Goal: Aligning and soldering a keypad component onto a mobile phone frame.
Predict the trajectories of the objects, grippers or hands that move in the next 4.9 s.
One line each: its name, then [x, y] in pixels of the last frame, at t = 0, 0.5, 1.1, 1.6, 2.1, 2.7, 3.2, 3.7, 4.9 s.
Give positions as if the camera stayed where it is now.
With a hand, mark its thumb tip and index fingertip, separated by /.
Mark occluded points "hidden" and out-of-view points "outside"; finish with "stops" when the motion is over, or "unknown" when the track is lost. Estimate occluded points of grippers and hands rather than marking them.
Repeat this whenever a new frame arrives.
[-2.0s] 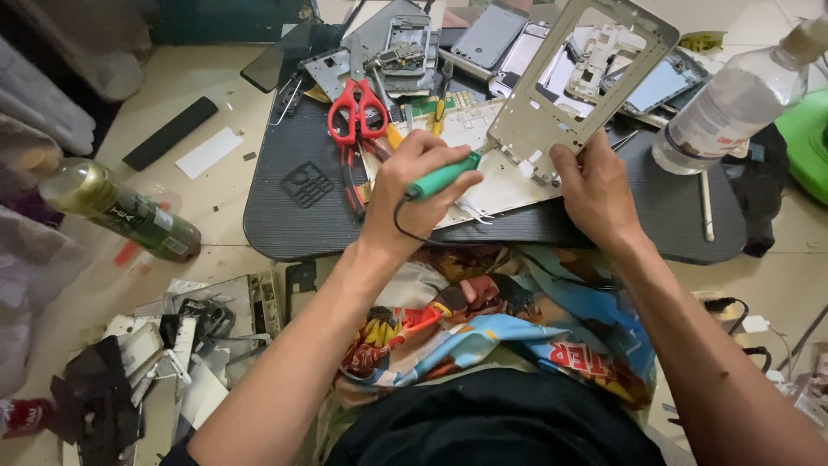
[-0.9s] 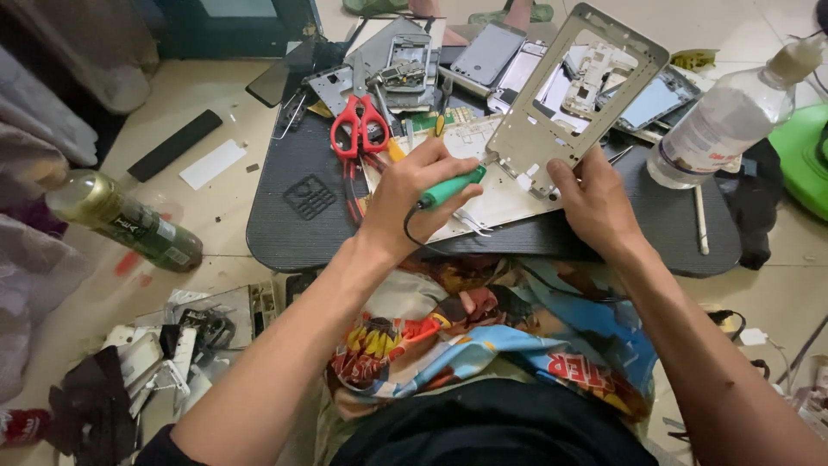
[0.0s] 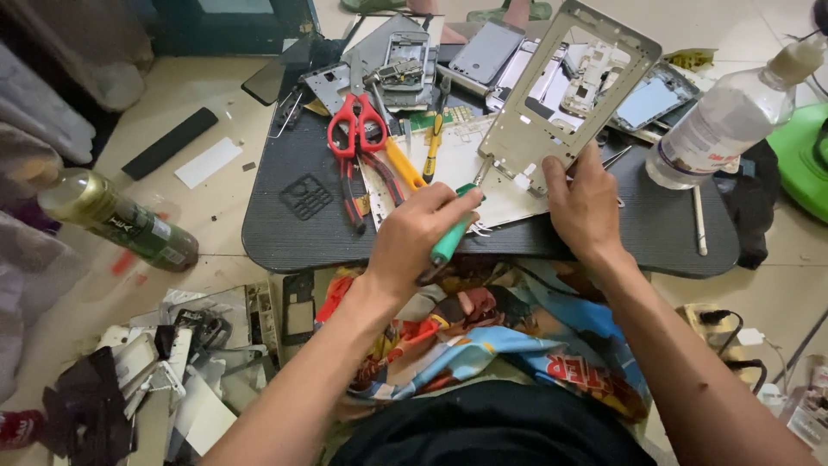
green soldering iron: [458, 225] [402, 182] [416, 182] [434, 193] [419, 178] [434, 183] [433, 189] [440, 197] [437, 189]
left hand: [474, 208]/[478, 194] [429, 163]/[421, 163] [443, 168]/[431, 163] [467, 182]/[453, 166] [454, 168]/[440, 165] [464, 181]/[457, 159] [467, 185]/[453, 162] [470, 191]/[463, 171] [466, 189]/[452, 170]
right hand: [549, 161]/[565, 159] [532, 169]/[567, 157] [543, 170]/[553, 164] stops

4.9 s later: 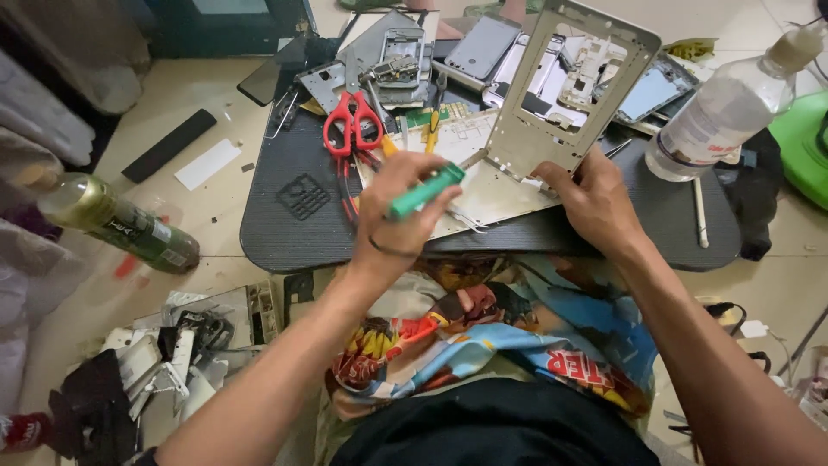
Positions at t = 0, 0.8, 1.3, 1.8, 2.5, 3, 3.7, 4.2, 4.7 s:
green soldering iron: [435, 186] [446, 231] [435, 213] [432, 219] [428, 205] [447, 203] [422, 200] [423, 198] [441, 198]
silver phone frame: [573, 98] [569, 117] [566, 103] [563, 102] [560, 98] [562, 97] [567, 97] stops
left hand: [464, 186]/[450, 166] [466, 224]/[462, 211] [460, 208]/[447, 188] [459, 218]/[446, 204] [455, 196]/[438, 192] [471, 201]/[458, 189] [445, 186]/[431, 181] [449, 184]/[434, 181] [476, 194]/[456, 182]
right hand: [542, 170]/[548, 160] [537, 161]/[564, 131] [525, 145]/[537, 128] [528, 141]/[532, 137] [525, 139]/[527, 137] [524, 140]/[529, 136] [529, 140]/[534, 136] [532, 144]/[535, 136] [529, 147]/[529, 138]

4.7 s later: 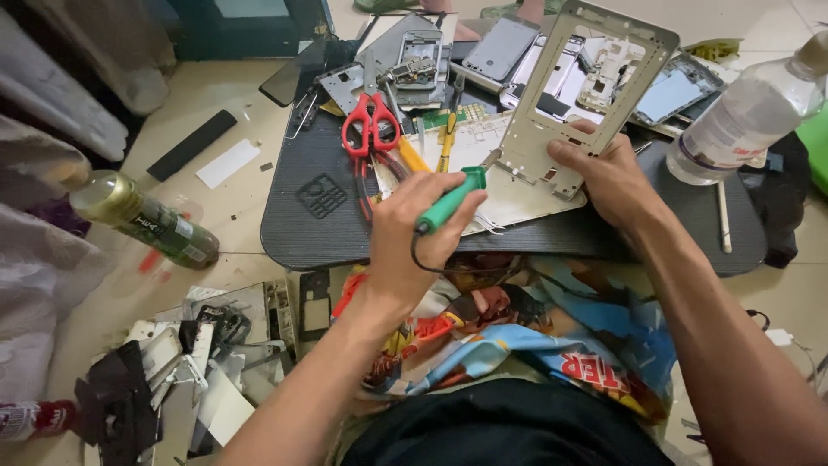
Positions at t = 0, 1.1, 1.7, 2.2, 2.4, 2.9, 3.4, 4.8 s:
green soldering iron: [457, 197] [443, 183] [446, 173] [459, 184] [459, 183] [455, 186] [459, 191] [438, 182]
left hand: [493, 193]/[473, 181] [469, 167]/[456, 168] [474, 163]/[458, 162] [487, 179]/[471, 169] [488, 178]/[471, 169] [477, 189]/[475, 172] [485, 190]/[473, 172] [459, 166]/[445, 170]

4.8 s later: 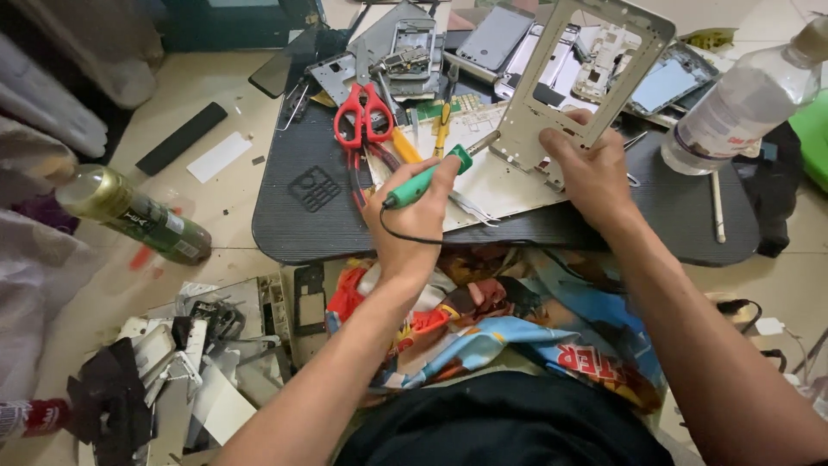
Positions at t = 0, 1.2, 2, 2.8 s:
green soldering iron: [435, 175] [447, 184] [444, 179] [457, 186]
left hand: [456, 158]/[442, 163] [479, 175]/[458, 162] [471, 170]/[451, 157] [479, 190]/[468, 163]

